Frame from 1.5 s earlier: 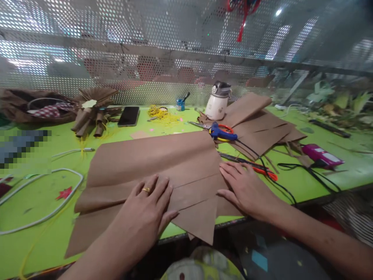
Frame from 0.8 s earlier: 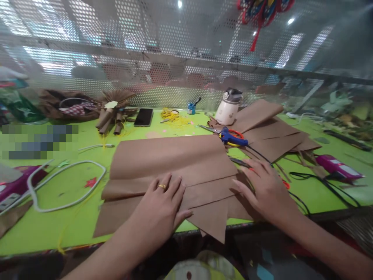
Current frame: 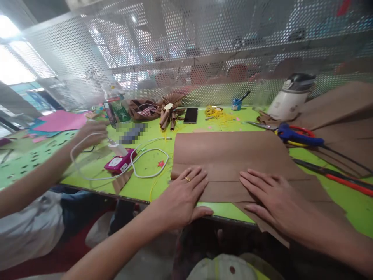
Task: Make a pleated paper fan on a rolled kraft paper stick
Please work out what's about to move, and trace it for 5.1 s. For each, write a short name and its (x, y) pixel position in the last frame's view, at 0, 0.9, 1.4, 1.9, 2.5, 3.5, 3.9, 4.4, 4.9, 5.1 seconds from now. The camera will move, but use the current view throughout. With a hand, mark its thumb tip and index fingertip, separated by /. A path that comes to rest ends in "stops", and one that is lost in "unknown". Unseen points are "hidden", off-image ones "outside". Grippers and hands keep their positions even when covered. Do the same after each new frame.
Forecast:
large kraft paper sheet: (230, 162) (226, 162) (216, 151) (219, 152) (220, 151) (223, 153) (226, 151) (228, 152) (235, 152) (238, 152)
red and black utility knife: (335, 177) (335, 177) (335, 177) (319, 165) (322, 161) (324, 181) (322, 183) (319, 188) (325, 186) (334, 191)
left hand: (213, 213)/(211, 180) (177, 193)/(179, 177) (263, 168)/(256, 166) (260, 167)/(253, 162) (254, 162)/(247, 164) (259, 170)/(260, 168) stops
right hand: (245, 205)/(238, 181) (246, 201)/(239, 178) (309, 166)/(299, 166) (349, 169)/(335, 166) (342, 163)/(331, 157) (345, 188)/(324, 177) (349, 190)/(326, 177) (363, 198)/(339, 186) (372, 196)/(346, 184) outside/(361, 192)

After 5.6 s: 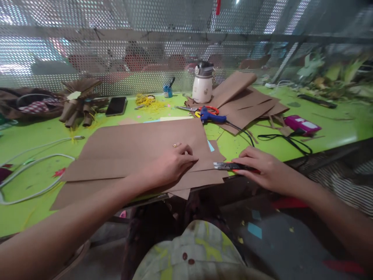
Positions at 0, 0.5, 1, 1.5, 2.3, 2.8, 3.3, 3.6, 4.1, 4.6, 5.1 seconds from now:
red and black utility knife: (233, 166) (233, 172) (229, 169) (225, 170) (217, 174) (219, 166) (226, 165) (228, 167) (216, 172) (208, 172) (201, 174)
left hand: (194, 164)/(200, 163) (195, 163)/(199, 164) (193, 163)/(199, 162) (193, 163)/(199, 162) (192, 163)/(198, 161) (193, 160)/(200, 160) (164, 166)/(168, 168) (161, 173)/(171, 166) (164, 174)/(173, 164) (164, 175)/(172, 164) (162, 170)/(172, 163)
right hand: (239, 171)/(229, 165) (244, 177)/(233, 169) (236, 175)/(227, 168) (231, 176)/(222, 170) (227, 180)/(218, 174) (225, 171)/(217, 165) (229, 170)/(221, 164) (230, 172)/(222, 167) (222, 180)/(218, 173) (210, 177)/(209, 175) (206, 179)/(204, 176)

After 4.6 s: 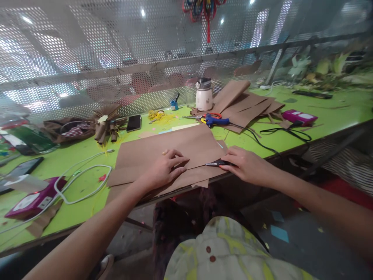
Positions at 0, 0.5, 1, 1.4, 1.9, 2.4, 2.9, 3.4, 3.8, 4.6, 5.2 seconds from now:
red and black utility knife: (221, 163) (216, 165) (209, 168) (199, 168) (198, 170) (199, 164) (196, 167) (193, 169) (185, 170) (192, 170) (180, 174)
left hand: (185, 169)/(190, 161) (183, 165)/(190, 160) (180, 161)/(187, 158) (180, 161)/(187, 159) (179, 161)/(187, 159) (179, 161)/(183, 159) (157, 174)/(165, 171) (157, 174)/(165, 170) (157, 173)/(165, 171) (140, 179)/(145, 173) (137, 185)/(143, 181)
right hand: (223, 166)/(222, 166) (221, 168)/(218, 167) (215, 170)/(214, 170) (203, 170)/(203, 169) (203, 173)/(204, 173) (201, 168)/(199, 167) (197, 170)/(198, 168) (198, 172)/(197, 171) (186, 173)/(188, 173) (200, 172)/(200, 172) (182, 175)/(185, 174)

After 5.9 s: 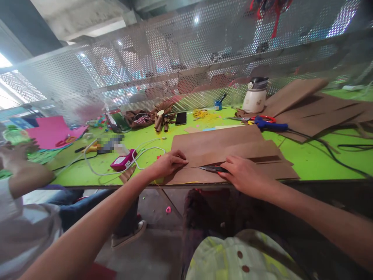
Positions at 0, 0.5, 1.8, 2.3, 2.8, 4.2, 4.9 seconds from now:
kraft paper strip: hidden hidden hidden hidden (215, 166) (210, 151) (230, 137)
red and black utility knife: (214, 169) (207, 170) (191, 165) (185, 168) (234, 153) hidden (296, 145)
left hand: (185, 165)/(189, 165) (185, 165)/(189, 165) (184, 164)/(187, 166) (183, 164)/(187, 166) (187, 161)/(190, 157) (190, 160)/(188, 156) (222, 123)/(218, 114)
right hand: (220, 171)/(221, 171) (212, 171)/(216, 172) (193, 170)/(194, 167) (188, 172)/(190, 168) (239, 156)/(235, 153) (233, 147)/(226, 136) (224, 126)/(221, 129)

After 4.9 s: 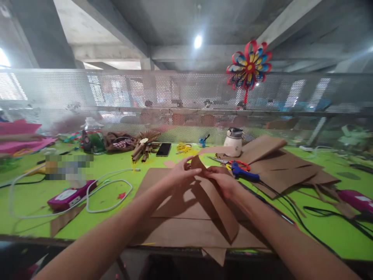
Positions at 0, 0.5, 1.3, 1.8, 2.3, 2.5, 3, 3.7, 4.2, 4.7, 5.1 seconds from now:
kraft paper strip: (207, 187) (192, 184) (190, 172) (192, 179) (190, 176) (197, 180) (194, 192) (193, 182) (190, 183) (191, 182) (196, 169)
left hand: (199, 171)/(199, 159) (188, 168)/(193, 165) (191, 164)/(202, 167) (194, 166)/(198, 168) (193, 168)/(199, 168) (202, 177)/(208, 180) (197, 174)/(204, 175) (187, 162)/(199, 160) (194, 169)/(195, 161) (194, 165)/(191, 154) (201, 171)/(209, 178)
right hand: (202, 173)/(200, 175) (205, 183)/(195, 176) (198, 179)/(200, 189) (195, 182)/(195, 188) (205, 170)/(204, 174) (209, 164)/(210, 154) (206, 181)/(201, 179) (203, 185)/(192, 184) (206, 180)/(198, 176) (191, 187)/(194, 197) (196, 180)/(195, 185)

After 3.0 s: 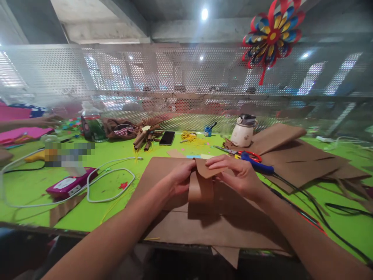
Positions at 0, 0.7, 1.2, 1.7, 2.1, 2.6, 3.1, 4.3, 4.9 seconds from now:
kraft paper strip: (201, 185) (201, 174) (196, 174) (198, 173) (203, 159) (202, 161) (196, 162) (207, 166) (211, 179)
left hand: (204, 164)/(212, 165) (193, 150)/(206, 149) (201, 158)/(202, 150) (201, 154)/(198, 142) (210, 162)/(219, 170) (208, 162)/(216, 167) (200, 160)/(207, 162) (214, 167)/(220, 168) (220, 179)/(224, 196)
right hand: (216, 173)/(210, 171) (211, 177)/(200, 176) (216, 171)/(206, 167) (198, 179)/(201, 189) (203, 171)/(202, 176) (199, 181)/(197, 176) (203, 174)/(208, 189) (219, 161)/(217, 148) (216, 170)/(219, 171)

